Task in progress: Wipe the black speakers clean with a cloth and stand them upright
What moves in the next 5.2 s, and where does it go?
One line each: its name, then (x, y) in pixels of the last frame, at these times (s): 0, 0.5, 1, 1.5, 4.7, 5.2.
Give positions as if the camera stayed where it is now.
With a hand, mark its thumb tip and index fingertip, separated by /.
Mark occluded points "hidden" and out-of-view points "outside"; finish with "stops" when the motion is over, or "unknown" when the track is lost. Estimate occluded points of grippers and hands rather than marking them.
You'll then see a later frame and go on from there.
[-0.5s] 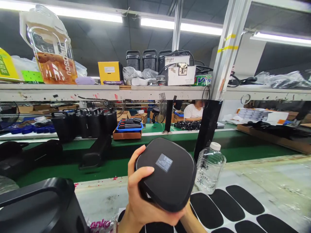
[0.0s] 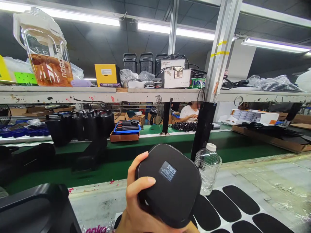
black speaker with handle: (169, 184) (141, 165) (164, 166) (156, 169) hidden hidden
white cloth: hidden (191, 180) (170, 133) (158, 153) (190, 165) (188, 165)
left hand: (182, 209)/(152, 178) (101, 151)/(113, 146) (173, 185)/(150, 145) (166, 176)/(151, 147) unknown

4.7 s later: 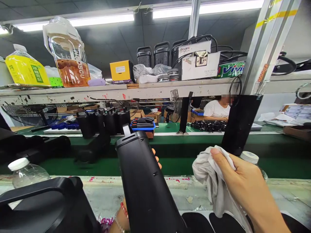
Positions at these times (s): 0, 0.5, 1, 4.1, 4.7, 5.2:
black speaker with handle: hidden hidden (155, 182) (177, 165) (185, 148) (195, 144)
white cloth: (216, 181) (213, 181) (207, 199) (191, 212) stops
right hand: (211, 152)/(219, 172) (209, 152)/(213, 169) (195, 170)/(200, 181) (244, 149)/(231, 161) (177, 162)/(181, 163) (215, 139)/(216, 151)

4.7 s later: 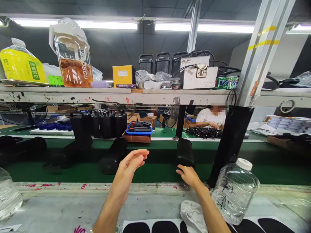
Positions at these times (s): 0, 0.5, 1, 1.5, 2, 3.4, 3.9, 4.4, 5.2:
black speaker with handle: (185, 154) (196, 151) (168, 170) (175, 145) (179, 153) hidden hidden (160, 160) (160, 160)
left hand: (142, 155)/(147, 152) (137, 151)/(140, 148) (121, 147)/(131, 146) (127, 149)/(133, 146) (149, 179)/(147, 173) (119, 179)/(117, 171) outside/(46, 211) (150, 182)/(151, 180) (148, 183)/(150, 181)
right hand: (176, 168)/(181, 169) (214, 146)/(215, 158) (210, 149)/(209, 166) (172, 154)/(174, 157) (169, 169)/(171, 168) unknown

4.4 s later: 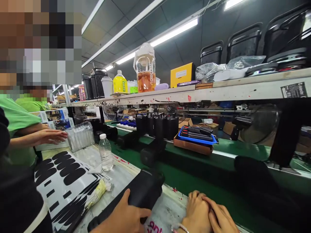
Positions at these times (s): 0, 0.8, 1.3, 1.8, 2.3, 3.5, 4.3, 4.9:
black speaker with handle: (131, 202) (131, 202) (131, 202) (134, 217) (142, 229) (122, 223) (294, 214) (267, 188)
left hand: (216, 211)/(217, 209) (213, 210)/(215, 209) (213, 210)/(214, 209) (151, 209)/(142, 180) outside/(153, 201) (116, 204)/(125, 206) (254, 195)/(201, 161) (216, 164)/(205, 146)
right hand: (208, 209)/(201, 202) (209, 209)/(202, 201) (210, 208)/(202, 201) (205, 212)/(199, 214) (206, 215)/(200, 216) (199, 203)/(192, 193) (292, 202)/(248, 167) (285, 181)/(257, 181)

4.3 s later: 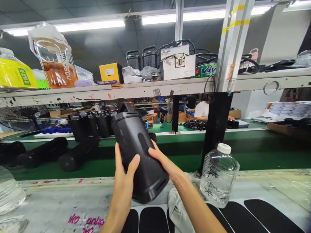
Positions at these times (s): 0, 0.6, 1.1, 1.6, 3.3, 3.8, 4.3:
black speaker with handle: (138, 154) (152, 149) (185, 133) (190, 140) hidden hidden hidden
clear jug of fruit tea with white lid: (54, 57) (54, 57) (54, 57) (54, 57) outside outside hidden
left hand: (135, 153)/(117, 145) (117, 143)/(117, 133) (112, 146)/(114, 137) (121, 147)/(124, 139) unknown
right hand: (148, 149)/(144, 138) (159, 139)/(151, 144) (177, 136)/(183, 132) (180, 139)/(183, 134) outside/(10, 10) unknown

